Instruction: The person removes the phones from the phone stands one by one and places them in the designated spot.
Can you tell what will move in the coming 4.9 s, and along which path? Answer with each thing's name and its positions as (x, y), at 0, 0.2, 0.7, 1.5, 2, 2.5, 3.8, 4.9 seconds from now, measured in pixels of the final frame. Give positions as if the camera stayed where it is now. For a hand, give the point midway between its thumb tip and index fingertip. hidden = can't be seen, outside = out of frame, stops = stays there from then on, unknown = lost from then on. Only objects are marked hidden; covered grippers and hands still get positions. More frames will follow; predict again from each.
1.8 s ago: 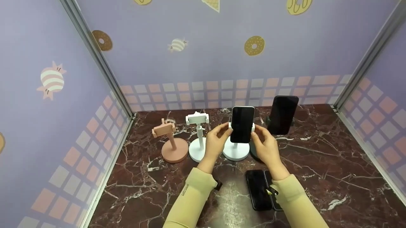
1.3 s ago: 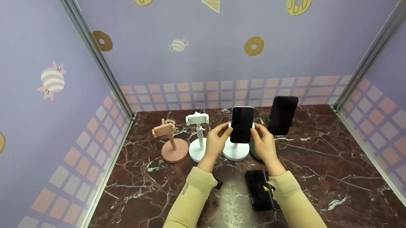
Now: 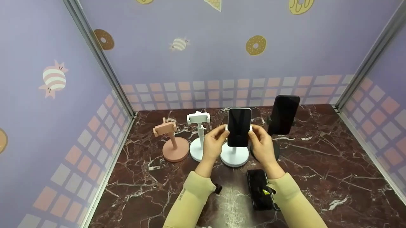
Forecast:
black phone with pale rim: (239, 127) (237, 130) (234, 138) (234, 148) stops
white phone stand: (235, 151) (233, 154) (230, 161) (229, 170) stops
left hand: (226, 126) (224, 129) (220, 137) (220, 148) stops
right hand: (246, 126) (245, 129) (242, 136) (242, 147) (242, 147) (242, 147) (242, 144) (241, 133)

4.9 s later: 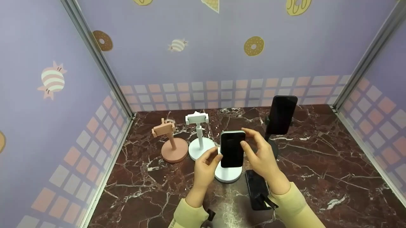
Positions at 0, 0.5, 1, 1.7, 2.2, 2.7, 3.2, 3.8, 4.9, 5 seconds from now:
black phone with pale rim: (232, 149) (232, 149) (232, 149) (223, 147) (222, 149) (223, 164) stops
right hand: (239, 133) (232, 130) (221, 130) (214, 135) (216, 135) (220, 134) stops

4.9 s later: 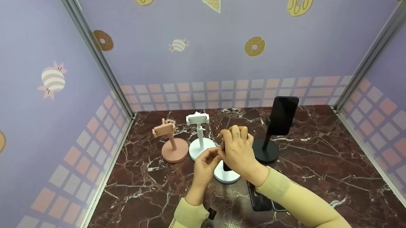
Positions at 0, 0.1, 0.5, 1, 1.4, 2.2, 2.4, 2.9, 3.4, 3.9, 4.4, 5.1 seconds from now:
black phone with pale rim: (226, 165) (226, 165) (226, 165) (225, 150) (226, 150) (224, 151) (225, 151) (224, 153) (227, 154) (232, 154) (239, 154) (250, 155)
white phone stand: (226, 173) (226, 173) (226, 173) (227, 174) (227, 174) (227, 175) (227, 174) (227, 177) (220, 171) (223, 168) (227, 164) (228, 164)
right hand: (222, 136) (222, 136) (222, 136) (222, 138) (222, 138) (219, 140) (219, 140) (219, 143) (221, 144) (226, 143) (233, 143) (244, 144)

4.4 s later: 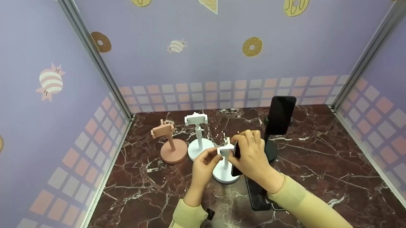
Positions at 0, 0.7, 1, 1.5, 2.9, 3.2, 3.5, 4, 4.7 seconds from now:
black phone with pale rim: (237, 154) (248, 155) (251, 155) (256, 157) (273, 161) (279, 162) (285, 164) (291, 174) (295, 183)
white phone stand: (226, 164) (227, 164) (227, 164) (227, 164) (227, 163) (227, 163) (227, 163) (227, 161) (230, 151)
left hand: (219, 150) (218, 150) (217, 151) (218, 155) (223, 146) (223, 146) (222, 146) (222, 144) (225, 133)
right hand: (231, 143) (242, 144) (245, 144) (251, 145) (269, 151) (274, 151) (280, 151) (285, 155) (286, 161)

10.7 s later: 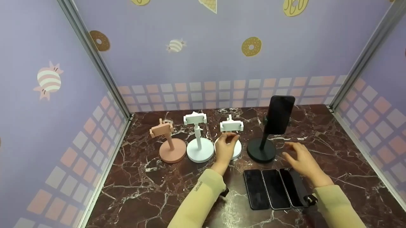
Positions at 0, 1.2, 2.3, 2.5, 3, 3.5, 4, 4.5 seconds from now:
all-black phone: (279, 115) (279, 115) (279, 115) (278, 115) (280, 115) (274, 119) (261, 127) (244, 136)
black phone stand: (263, 142) (263, 142) (264, 143) (264, 143) (264, 145) (260, 150) (249, 157) (235, 166)
left hand: (235, 133) (264, 116) (264, 115) (264, 116) (264, 115) (258, 120) (245, 128) (228, 137)
right hand: (282, 146) (286, 118) (284, 117) (284, 117) (285, 117) (281, 122) (269, 130) (252, 139)

